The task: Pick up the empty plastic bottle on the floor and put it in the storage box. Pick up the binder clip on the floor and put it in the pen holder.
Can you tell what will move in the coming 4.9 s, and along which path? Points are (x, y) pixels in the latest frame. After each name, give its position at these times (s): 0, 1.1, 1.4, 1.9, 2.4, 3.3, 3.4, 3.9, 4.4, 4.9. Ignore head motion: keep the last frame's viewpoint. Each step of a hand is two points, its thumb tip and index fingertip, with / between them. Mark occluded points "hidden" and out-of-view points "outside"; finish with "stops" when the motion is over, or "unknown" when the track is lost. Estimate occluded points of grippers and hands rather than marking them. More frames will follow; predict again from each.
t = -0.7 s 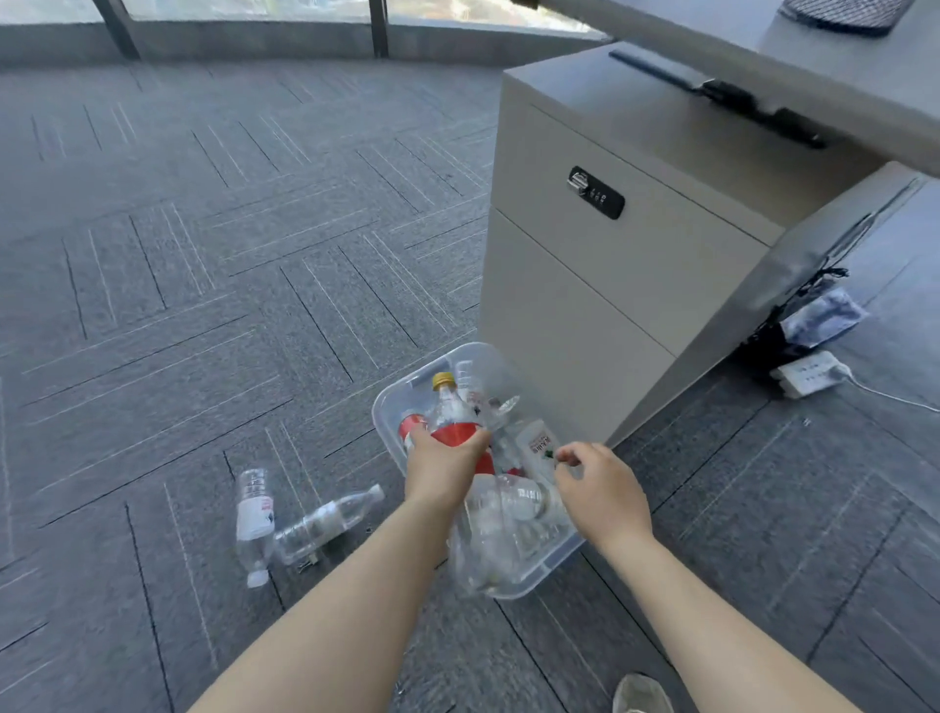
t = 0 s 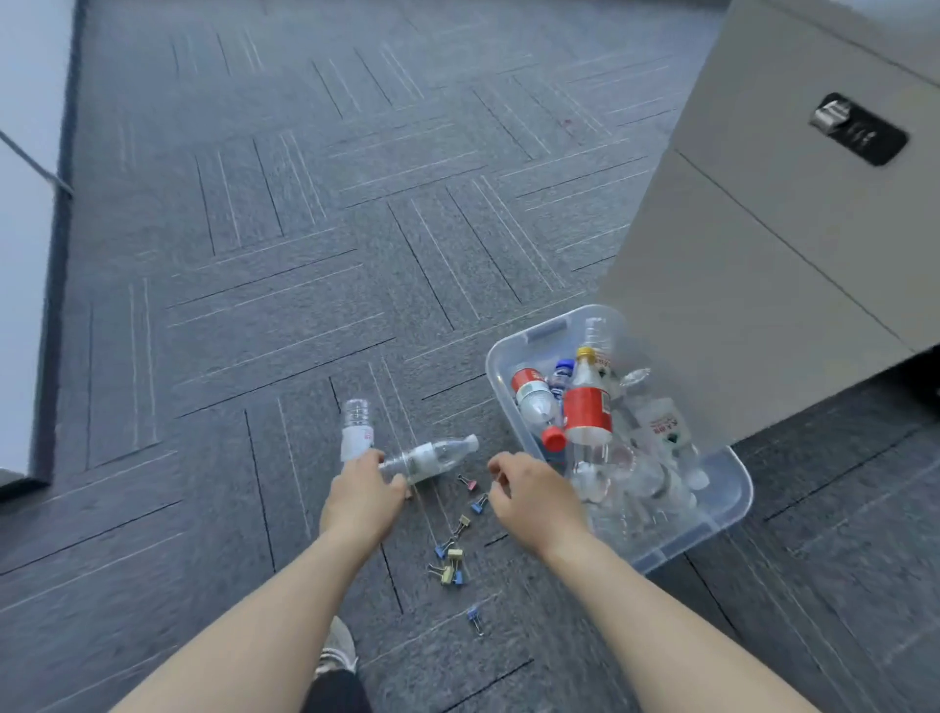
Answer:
small clear bottle with white and red label: (357, 440) (364, 436) (364, 458) (490, 379) (555, 332) (545, 350) stops
small clear bottle with white label: (426, 460) (467, 484) (461, 477) (684, 419) (700, 416) (680, 461) (680, 461) (680, 461) hidden hidden
bunch of blue, yellow and pink binder clips: (476, 507) (476, 507) (476, 507) (476, 507) (476, 507) (476, 507) (476, 507) (476, 507) (458, 559) (461, 558)
left hand: (398, 474)/(384, 456) (383, 445)/(333, 428) (384, 463)/(347, 450) (528, 387)/(492, 369) (586, 336)/(539, 325) (456, 423)/(452, 421) (435, 444)/(431, 438) (416, 525)/(406, 484) (465, 613)/(445, 549) (446, 563)/(441, 545)
right hand: (495, 477)/(489, 461) (450, 501)/(477, 461) (440, 487)/(476, 443) (670, 419)/(726, 390) (693, 415)/(741, 386) (597, 422)/(604, 398) (543, 450)/(545, 431) (473, 518)/(467, 480) (465, 602)/(460, 544) (459, 555)/(464, 539)

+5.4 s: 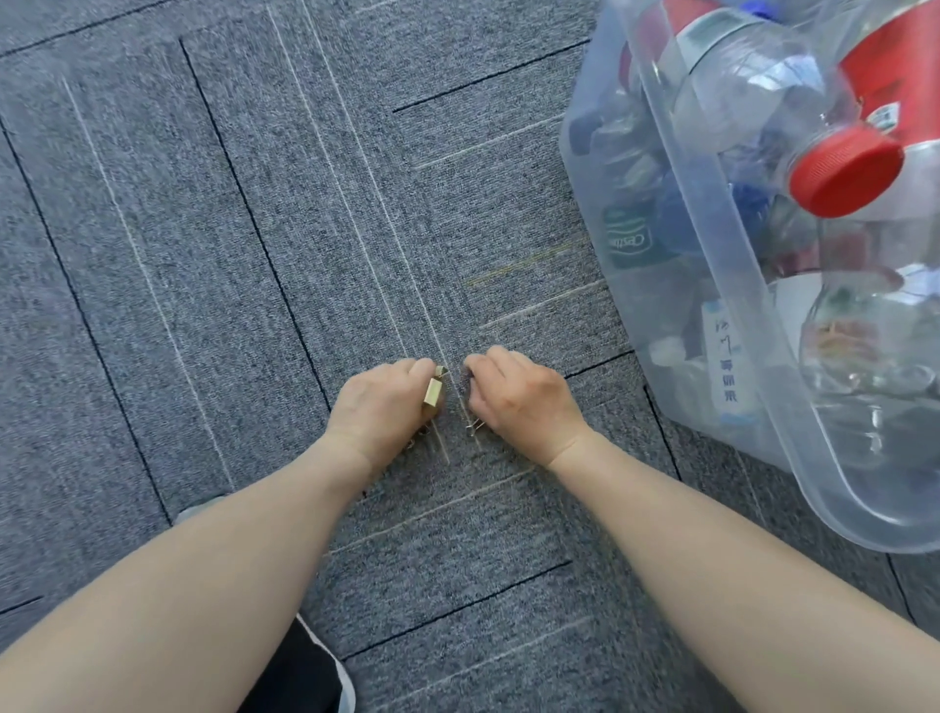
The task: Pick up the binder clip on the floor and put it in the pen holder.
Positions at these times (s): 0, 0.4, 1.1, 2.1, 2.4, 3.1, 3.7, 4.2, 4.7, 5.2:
bunch of mostly yellow binder clips: (427, 393) (388, 422) (394, 406) (383, 425) (379, 432) (372, 409) (355, 409) (381, 392) hidden hidden
bunch of blue, yellow and pink binder clips: (476, 412) (495, 413) (510, 375) (502, 404) (432, 406) (418, 402) (433, 410) (516, 400) hidden hidden
left hand: (436, 382)/(420, 384) (395, 408)/(382, 404) (403, 442)/(386, 408) (401, 407)/(380, 407) (377, 399)/(368, 401) (378, 425)/(363, 418) (360, 421)/(349, 420) (387, 388)/(403, 403) unknown
right hand: (479, 372)/(480, 373) (474, 438)/(489, 390) (518, 384)/(515, 376) (486, 401)/(509, 399) (427, 417)/(425, 380) (387, 396)/(421, 350) (428, 378)/(438, 383) (530, 345)/(525, 365) unknown

